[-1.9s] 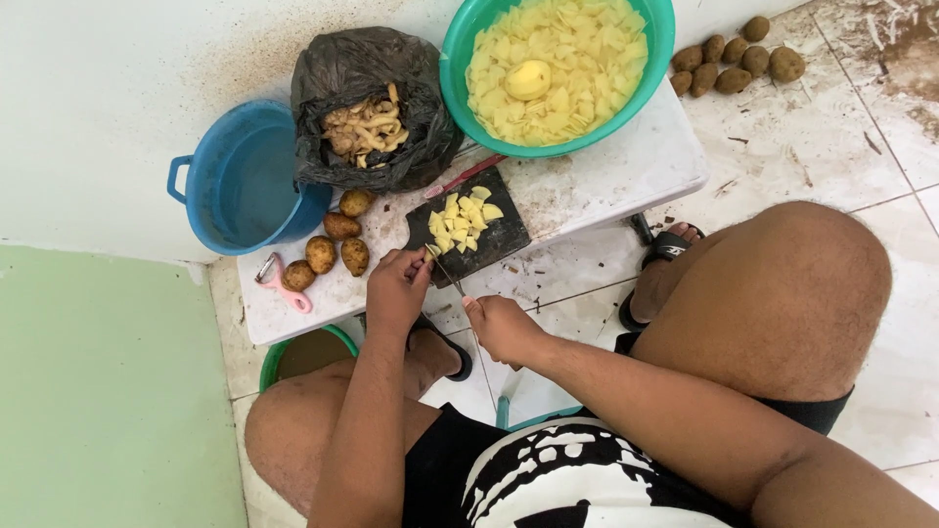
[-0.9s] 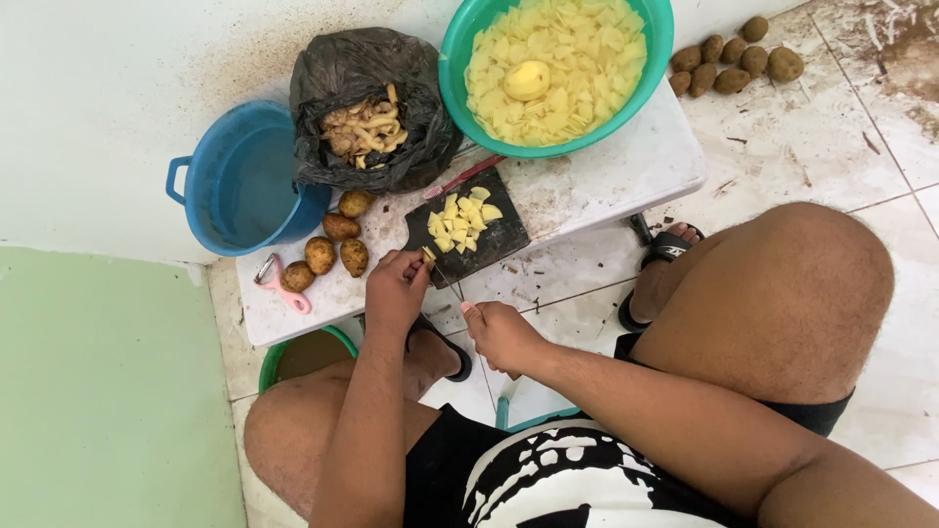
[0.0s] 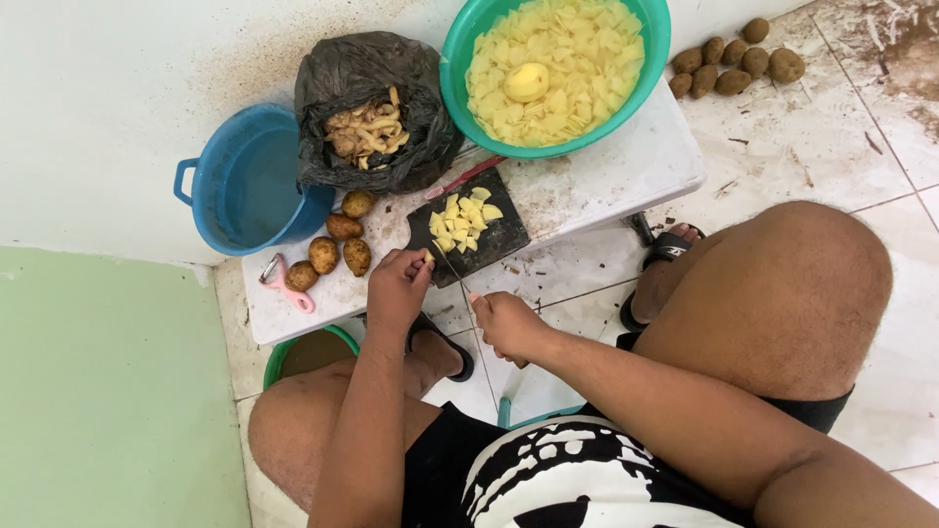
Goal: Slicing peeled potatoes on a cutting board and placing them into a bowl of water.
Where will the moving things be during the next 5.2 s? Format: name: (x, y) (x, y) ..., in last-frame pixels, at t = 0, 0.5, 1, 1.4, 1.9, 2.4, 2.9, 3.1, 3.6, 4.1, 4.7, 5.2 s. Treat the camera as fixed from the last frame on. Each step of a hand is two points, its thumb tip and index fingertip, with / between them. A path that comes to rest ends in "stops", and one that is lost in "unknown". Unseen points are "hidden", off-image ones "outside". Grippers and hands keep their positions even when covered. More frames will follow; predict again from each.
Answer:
left hand: (429, 267)/(425, 255) (411, 256)/(426, 238) (433, 246)/(444, 237) (412, 232)/(408, 216) (433, 268)/(429, 260) (435, 272)/(430, 266) (439, 272)/(434, 259) (440, 268)/(435, 262) stops
right hand: (480, 297)/(482, 332) (475, 291)/(493, 313) (481, 285)/(497, 306) (480, 291)/(485, 322) (472, 298)/(475, 335) (475, 300)/(477, 336) (476, 299)/(480, 333) stops

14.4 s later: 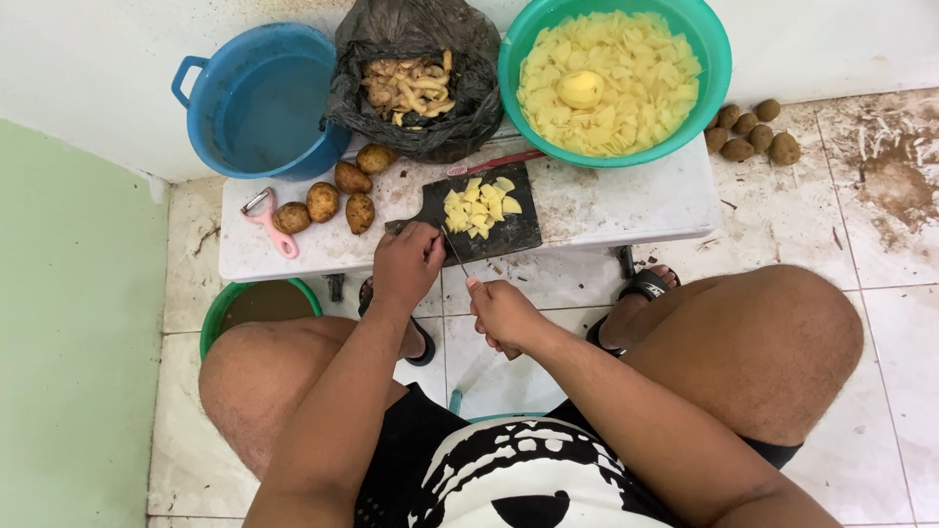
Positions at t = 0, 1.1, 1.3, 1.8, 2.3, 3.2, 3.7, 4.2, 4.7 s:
kitchen knife with wooden handle: (468, 276) (466, 278) (467, 282) (510, 255) (550, 243) (534, 259) stops
whole peeled potato: (581, 89) (581, 89) (581, 89) (581, 89) (581, 89) (581, 89) (581, 89) (581, 89) (625, 91)
left hand: (437, 239)/(435, 239) (435, 239)/(435, 240) (436, 235)/(436, 237) (446, 230)/(444, 227) (548, 140)/(559, 113) (578, 119)/(577, 81) (563, 118)/(574, 111) (603, 171)/(623, 134) (585, 126)/(593, 107)
right hand: (477, 280)/(474, 318) (475, 283)/(473, 319) (476, 276)/(469, 312) (523, 264)/(533, 303) (558, 257)/(576, 265) (538, 268)/(564, 286) stops

